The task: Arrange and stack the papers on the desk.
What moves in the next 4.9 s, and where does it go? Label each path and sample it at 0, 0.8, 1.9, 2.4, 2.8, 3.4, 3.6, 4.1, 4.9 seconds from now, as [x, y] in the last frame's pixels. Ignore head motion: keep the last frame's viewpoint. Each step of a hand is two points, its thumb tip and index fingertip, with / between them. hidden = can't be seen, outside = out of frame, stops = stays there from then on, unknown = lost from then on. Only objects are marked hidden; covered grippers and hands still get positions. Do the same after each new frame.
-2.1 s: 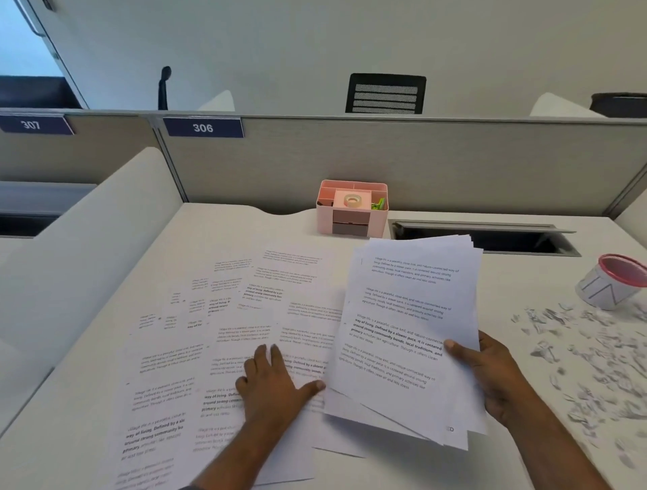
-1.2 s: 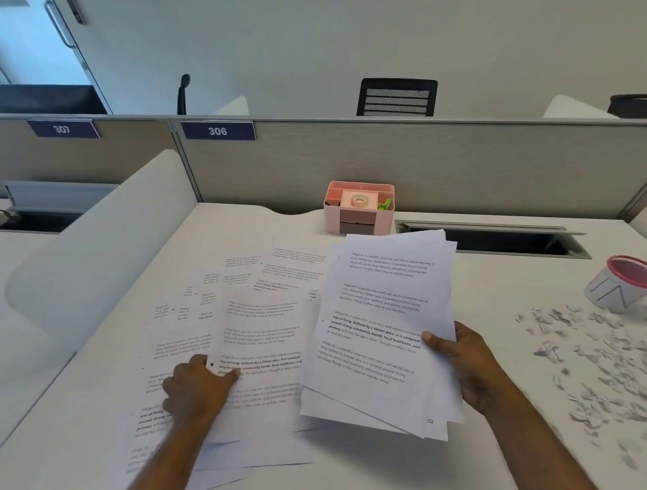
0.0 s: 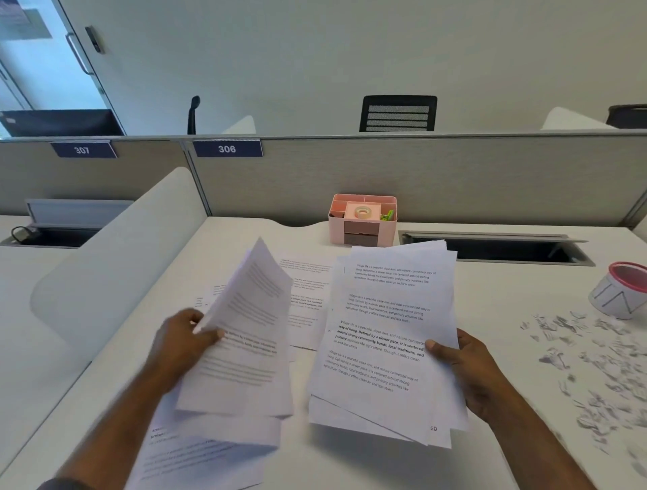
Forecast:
stack of printed papers: [387, 341] [369, 339] [362, 279] [364, 311] [373, 308] [353, 295] [347, 279] [366, 288] [373, 287]
bunch of printed sheets: [243, 343] [351, 336] hidden hidden hidden hidden hidden hidden hidden
left hand: [228, 332]/[208, 331] [330, 327]/[309, 306] [320, 250]/[320, 244] [333, 261]/[333, 243] [339, 286]/[338, 268] [323, 274]/[317, 262] [306, 268]/[298, 255] [304, 295]/[302, 284] [309, 276]/[311, 262]
right hand: [423, 345]/[422, 332] [401, 335]/[397, 320] [407, 289]/[405, 279] [408, 285]/[418, 261] [419, 284]/[425, 270] [424, 328]/[447, 309] [418, 333]/[417, 326] [417, 303]/[420, 289] [436, 296]/[433, 289]

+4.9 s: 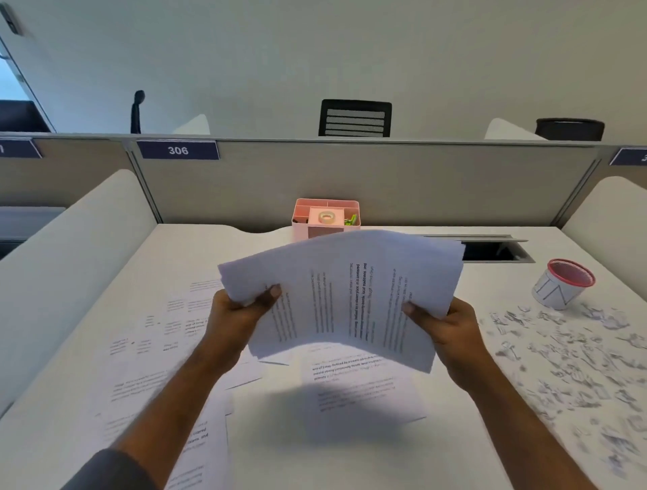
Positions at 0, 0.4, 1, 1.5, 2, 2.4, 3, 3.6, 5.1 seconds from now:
stack of printed papers: [344, 298] [338, 350] [342, 346] [329, 341] [317, 352] [302, 354] [302, 354] [308, 344] [344, 316]
bunch of printed sheets: [147, 414] [147, 414] [147, 414] [147, 414] [147, 414] [147, 414] [134, 462] [112, 426] [248, 313]
left hand: [276, 290]/[278, 275] [281, 350]/[278, 324] [267, 318]/[246, 303] [313, 363]/[314, 360] [292, 374]/[292, 356] [252, 375]/[255, 379] [155, 449]/[90, 443] [131, 405]/[118, 398] [243, 327]/[220, 315]
right hand: [407, 305]/[402, 297] [399, 345]/[400, 336] [396, 355]/[392, 346] [362, 387]/[366, 365] [380, 383]/[366, 369] [346, 391]/[340, 368] [341, 385]/[338, 364] [343, 377]/[341, 358] [374, 346]/[372, 331]

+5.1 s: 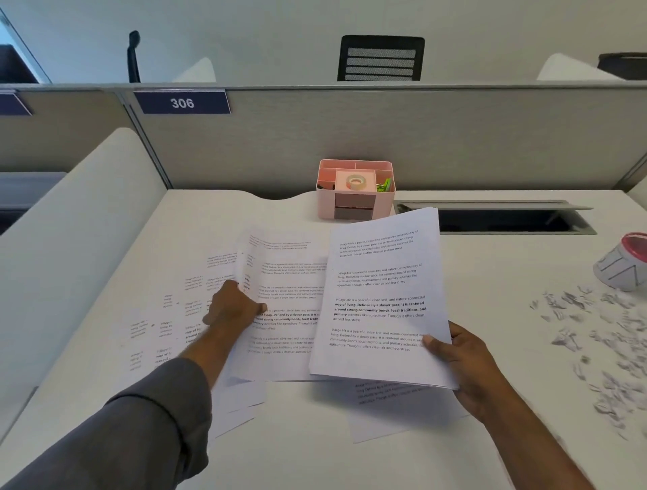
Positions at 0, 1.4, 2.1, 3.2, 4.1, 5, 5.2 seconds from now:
stack of printed papers: [384, 303] [370, 313] [372, 312] [398, 318] [377, 345] [403, 316] [398, 324]
bunch of printed sheets: [283, 313] [275, 324] [275, 326] [270, 334] [381, 387] hidden hidden
bunch of printed sheets: [278, 248] [263, 297] [270, 298] [277, 276] [363, 311] hidden hidden
left hand: [268, 308]/[242, 294] [265, 317]/[220, 297] [252, 325]/[209, 292] [224, 322]/[228, 308] [329, 345]/[327, 317] [351, 280]/[346, 247] [355, 295]/[354, 267]
right hand: [421, 339]/[417, 321] [407, 347]/[404, 328] [410, 347]/[406, 328] [425, 357]/[419, 335] [448, 325]/[425, 318] [458, 297]/[459, 272] [459, 308]/[454, 283]

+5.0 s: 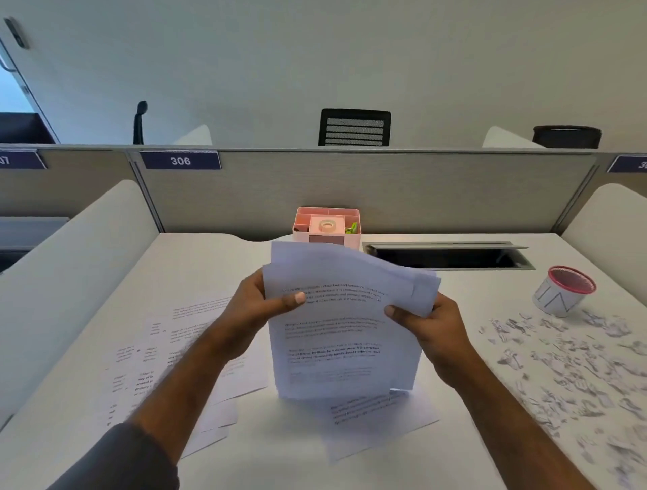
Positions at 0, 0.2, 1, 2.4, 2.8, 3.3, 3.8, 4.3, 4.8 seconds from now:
stack of printed papers: [347, 323] [346, 332] [354, 331] [340, 333] [343, 314] [353, 343] [353, 343] [351, 336] [353, 327]
left hand: [305, 293]/[304, 270] [310, 308]/[311, 287] [311, 330]/[310, 318] [248, 283]/[259, 281] [272, 294]/[276, 294] [281, 288]/[288, 294] [295, 322]/[285, 304] [286, 313]/[284, 313] [312, 345]/[324, 344]
right hand: [387, 305]/[391, 287] [392, 316]/[390, 299] [391, 336]/[393, 323] [404, 322]/[399, 308] [408, 314]/[403, 310] [436, 310]/[424, 314] [417, 331]/[419, 321] [412, 343]/[408, 339] [388, 367]/[390, 351]

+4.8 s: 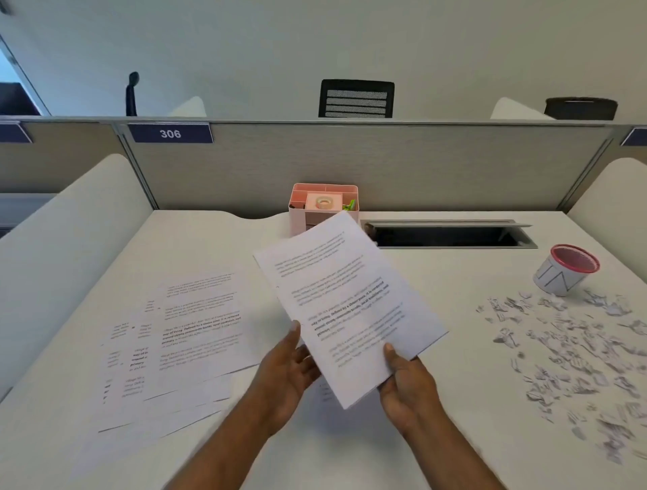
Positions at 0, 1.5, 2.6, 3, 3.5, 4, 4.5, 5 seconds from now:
stack of printed papers: [346, 305] [408, 327] [382, 333] [401, 319] [387, 320] [378, 316] [331, 318] [316, 319]
single printed sheet: [334, 396] [340, 349] [311, 292] [332, 288] [324, 294] [289, 316] [221, 335] [206, 336]
left hand: [303, 323]/[316, 322] [343, 406]/[311, 342] [305, 338]/[300, 320] [338, 342]/[301, 306] [316, 347]/[303, 328] [264, 346]/[267, 339] [205, 352]/[212, 338] [219, 342]/[170, 328]
right hand: [382, 345]/[384, 329] [446, 349]/[442, 337] [417, 352]/[413, 339] [436, 338]/[433, 327] [419, 340]/[415, 329] [411, 336]/[406, 325] [364, 333]/[359, 322] [346, 331]/[344, 321]

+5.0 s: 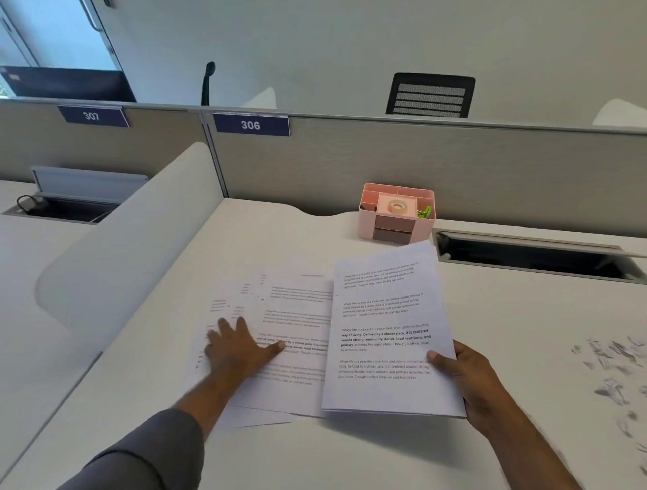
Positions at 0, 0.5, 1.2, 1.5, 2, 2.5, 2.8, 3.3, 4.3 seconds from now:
stack of printed papers: [390, 335] [416, 344] [429, 349] [439, 346] [427, 364] [458, 340] [444, 346] [397, 362] [424, 336]
single printed sheet: [293, 346] [321, 360] [317, 363] [315, 356] [325, 374] [294, 309] [354, 334] [382, 366] hidden
fanned bunch of printed sheets: [248, 349] [295, 365] [287, 362] [288, 355] [314, 374] [295, 299] [355, 327] [394, 363] hidden
left hand: [284, 340]/[237, 318] [322, 351]/[271, 323] [282, 351]/[270, 337] [269, 334]/[259, 312] [316, 365]/[299, 348] [263, 308]/[260, 297] [315, 328]/[320, 320] [351, 359]/[354, 340] [372, 283]/[371, 262]
right hand: [425, 355]/[421, 343] [451, 368]/[448, 354] [465, 374]/[461, 361] [477, 371]/[472, 358] [464, 385]/[460, 371] [494, 370]/[492, 358] [460, 368]/[455, 351] [493, 340]/[442, 350] [491, 312]/[491, 288]

